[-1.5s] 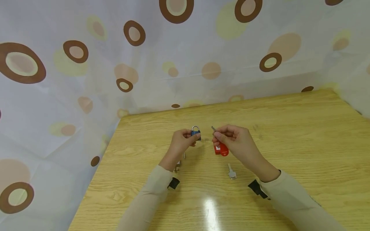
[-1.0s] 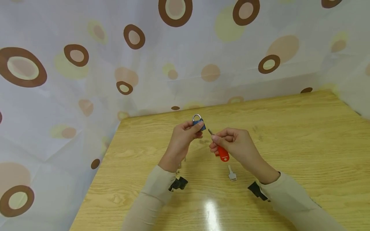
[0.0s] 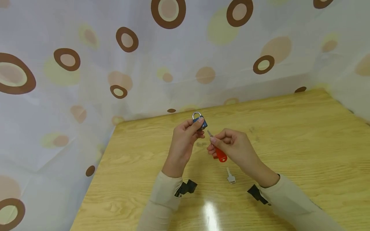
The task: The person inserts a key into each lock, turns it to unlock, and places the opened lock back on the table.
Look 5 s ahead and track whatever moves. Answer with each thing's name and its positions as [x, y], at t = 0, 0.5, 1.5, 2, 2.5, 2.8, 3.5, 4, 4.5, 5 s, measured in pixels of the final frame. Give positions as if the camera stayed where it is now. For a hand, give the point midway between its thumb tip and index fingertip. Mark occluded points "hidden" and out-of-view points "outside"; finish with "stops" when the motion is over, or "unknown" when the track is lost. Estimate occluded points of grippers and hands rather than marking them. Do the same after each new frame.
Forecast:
blue padlock: [200, 123] [200, 123] [199, 121] [201, 121] [203, 122] [204, 123] [209, 123] [210, 124] [202, 121] [206, 122]
key with red tag: [218, 148] [218, 145] [223, 142] [220, 144] [217, 144] stops
left hand: [205, 121] [206, 121] [204, 120] [205, 121] [207, 121] [208, 122] [212, 124] [214, 124] [207, 122] [210, 123]
right hand: [214, 140] [216, 137] [219, 133] [219, 133] [217, 138] stops

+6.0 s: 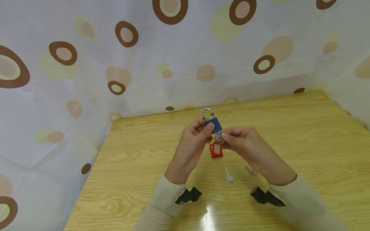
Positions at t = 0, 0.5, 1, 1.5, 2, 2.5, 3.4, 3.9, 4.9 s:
blue padlock: [212, 124] [211, 124] [215, 125] [217, 126] [214, 132] [213, 135] [211, 136] [194, 135] [193, 159]
key with red tag: [218, 143] [217, 143] [220, 145] [219, 146] hidden hidden [217, 156] [202, 156] [195, 177]
left hand: [216, 123] [215, 123] [220, 125] [217, 123] [211, 128] [209, 126] [215, 130] [200, 130] [199, 153]
right hand: [222, 136] [221, 136] [222, 129] [222, 131] [219, 136] [216, 139] [216, 139] [205, 155] [202, 176]

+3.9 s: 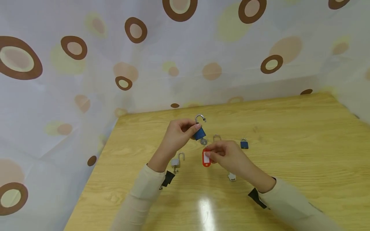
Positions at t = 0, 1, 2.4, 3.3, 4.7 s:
blue padlock: [199, 132] [196, 156] stops
key with red tag: [206, 153] [198, 173] stops
left hand: [205, 127] [202, 150] [201, 152] [201, 141] [212, 134]
right hand: [209, 152] [205, 173] [203, 174] [210, 171] [233, 175]

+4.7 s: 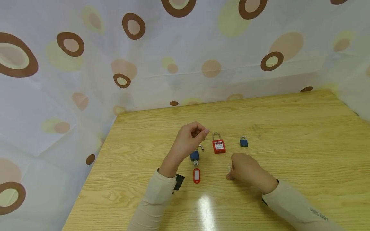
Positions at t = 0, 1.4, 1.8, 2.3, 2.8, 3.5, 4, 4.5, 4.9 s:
large silver key: [230, 169] [231, 172] [232, 169] [227, 169] [226, 149] [237, 137] [240, 137] [238, 139] [236, 140]
left hand: [212, 132] [213, 133] [212, 133] [211, 132] [211, 131] [216, 135] [219, 141] [224, 145] [224, 143]
right hand: [232, 173] [233, 173] [233, 173] [233, 173] [227, 156] [237, 142] [241, 142] [239, 144] [238, 145]

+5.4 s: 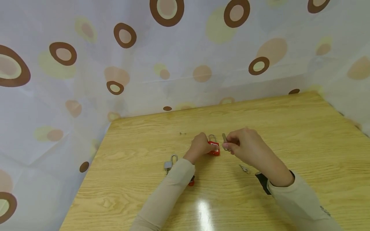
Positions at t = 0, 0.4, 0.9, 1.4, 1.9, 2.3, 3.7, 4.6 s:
red padlock: [214, 148] [212, 142] [212, 134] [209, 128] [202, 117] [202, 116] [205, 118] [208, 119]
large silver key: [225, 142] [225, 142] [227, 139] [228, 130] [218, 130] [210, 136] [212, 136] [213, 136]
left hand: [216, 144] [214, 140] [213, 130] [210, 124] [202, 115] [201, 115] [204, 116] [207, 118]
right hand: [228, 147] [228, 147] [228, 144] [229, 134] [220, 134] [214, 141] stops

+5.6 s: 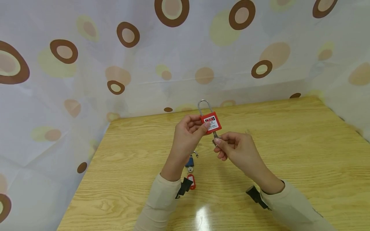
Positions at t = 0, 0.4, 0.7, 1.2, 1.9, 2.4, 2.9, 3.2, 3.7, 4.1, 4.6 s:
red padlock: [211, 121] [216, 123] [212, 121] [211, 120] [211, 119] [214, 123] [218, 132] [213, 137] [209, 141] stops
large silver key: [216, 139] [219, 138] [218, 135] [217, 134] [219, 132] [220, 138] [222, 148] [219, 153] [215, 157] stops
left hand: [210, 121] [214, 122] [211, 119] [209, 118] [209, 118] [213, 121] [215, 122] [209, 120] [202, 118] stops
right hand: [218, 142] [221, 139] [220, 136] [221, 136] [220, 135] [224, 129] [223, 132] [220, 137] [215, 141] stops

